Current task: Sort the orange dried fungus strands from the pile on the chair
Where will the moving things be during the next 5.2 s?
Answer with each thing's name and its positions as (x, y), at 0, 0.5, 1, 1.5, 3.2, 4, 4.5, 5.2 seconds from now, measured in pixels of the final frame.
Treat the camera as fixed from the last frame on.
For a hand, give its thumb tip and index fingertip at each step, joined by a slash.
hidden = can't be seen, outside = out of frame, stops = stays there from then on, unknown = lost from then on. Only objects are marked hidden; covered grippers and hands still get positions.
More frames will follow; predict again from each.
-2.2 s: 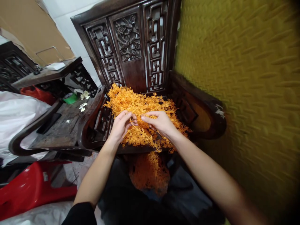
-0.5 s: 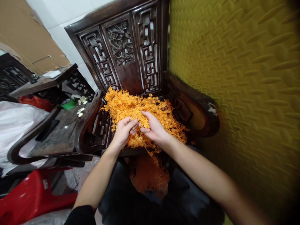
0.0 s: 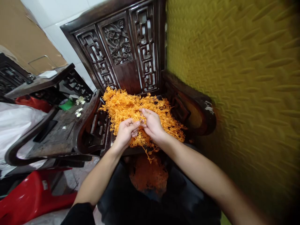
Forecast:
thin orange stem: (140, 123) (131, 124) (133, 130) (131, 128) (139, 126) hidden hidden hidden
handful of small orange bits: (148, 119) (154, 116) (149, 118) (145, 120) (154, 116) (158, 113) hidden hidden
left hand: (142, 122)/(134, 128) (133, 124)/(127, 129) (133, 132)/(128, 137) (135, 129)/(129, 134) (135, 132)/(136, 131) unknown
right hand: (141, 107)/(141, 109) (147, 108)/(143, 104) (130, 124)/(132, 122) (131, 124)/(136, 124) (144, 109)/(145, 104) (149, 104)/(148, 103) (138, 109)/(130, 112) (136, 114)/(123, 127)

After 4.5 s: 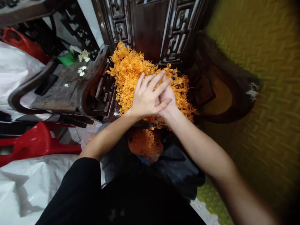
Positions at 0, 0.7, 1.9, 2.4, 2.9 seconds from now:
left hand: (172, 101)/(167, 82) (154, 95)/(149, 97) unknown
right hand: (160, 72)/(146, 77) (162, 74)/(137, 92) (159, 81)/(142, 95) (174, 132)/(175, 123) (171, 110)/(175, 111)

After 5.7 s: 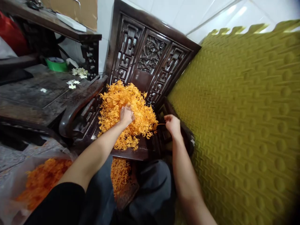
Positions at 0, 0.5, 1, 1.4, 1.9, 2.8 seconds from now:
long branching orange sprig: (154, 124) (140, 94) (142, 105) (155, 87) (192, 75) (149, 81)
right hand: (165, 119)/(163, 117) (142, 103)/(147, 101) (141, 104)/(148, 103) (160, 88)/(158, 98) (207, 64)/(194, 77) (149, 87)/(154, 95)

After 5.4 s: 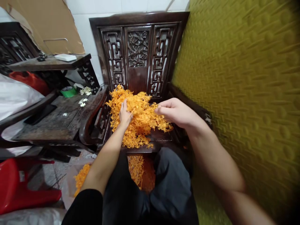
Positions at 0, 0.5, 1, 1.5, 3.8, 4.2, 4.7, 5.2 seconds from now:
pile of orange strands: (134, 117) (134, 116) (143, 109) stops
long branching orange sprig: (148, 111) (181, 76) (160, 62) (171, 58) (147, 112) (147, 125) stops
left hand: (137, 110)/(130, 99) (142, 111)/(136, 96) (160, 98)/(160, 91) (169, 99)/(165, 90) (146, 120)/(148, 121) (148, 134)/(149, 129) (146, 117)/(145, 122) (154, 124)/(148, 123)
right hand: (153, 112)/(165, 116) (208, 51)/(210, 79) (181, 25)/(180, 57) (204, 30)/(184, 59) (164, 99)/(148, 107) (150, 115)/(151, 119) (154, 115)/(151, 118) (153, 112)/(155, 119)

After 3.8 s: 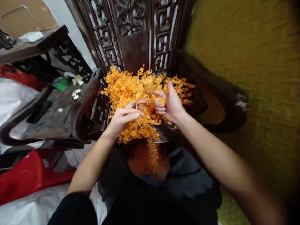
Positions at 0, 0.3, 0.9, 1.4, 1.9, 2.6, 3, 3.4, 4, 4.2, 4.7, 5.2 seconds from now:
long branching orange sprig: (143, 103) (144, 121) (143, 117) (144, 119) (144, 130) (141, 122) (140, 118) (140, 125) (138, 122) (140, 121) (138, 123) (137, 121)
left hand: (140, 117)/(143, 117) (147, 132)/(148, 125) (141, 111)/(142, 117) (152, 120)/(146, 118) (148, 132)/(140, 127) (150, 128)/(144, 130) (143, 114)/(137, 116) (149, 121)/(140, 123) (148, 113)/(144, 111) (143, 108)/(142, 111) (133, 106)/(136, 111) (141, 110)/(137, 108)
right hand: (166, 82)/(147, 95) (146, 109)/(149, 112) (151, 108)/(150, 111) (150, 105)/(155, 112) (173, 84)/(176, 94) (159, 95)/(162, 103) (153, 106)/(151, 105) (155, 98)/(156, 107) (148, 104)/(151, 111) (146, 106)/(148, 112) (164, 91)/(168, 96) (148, 104)/(154, 115)

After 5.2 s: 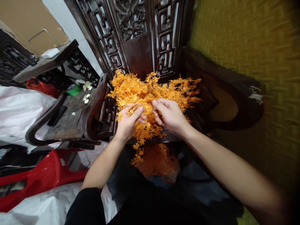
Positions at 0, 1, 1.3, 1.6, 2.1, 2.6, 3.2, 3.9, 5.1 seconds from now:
long branching orange sprig: (142, 119) (130, 119) (132, 119) (134, 127) (144, 122) (139, 129) (141, 126) (138, 126) (139, 121)
left hand: (145, 107)/(141, 106) (133, 108)/(131, 109) (141, 110)/(131, 115) (142, 112)/(131, 116) (147, 108)/(143, 115) (152, 119)/(143, 125) (152, 121)/(144, 128) (147, 111)/(152, 111) (143, 107)/(139, 108)
right hand: (152, 101)/(159, 112) (150, 103)/(148, 103) (143, 110)/(148, 113) (165, 93)/(169, 93) (146, 108)/(147, 110) (169, 91)/(175, 91) (156, 94)/(162, 107) (145, 114)/(146, 115) (156, 97)/(149, 102)

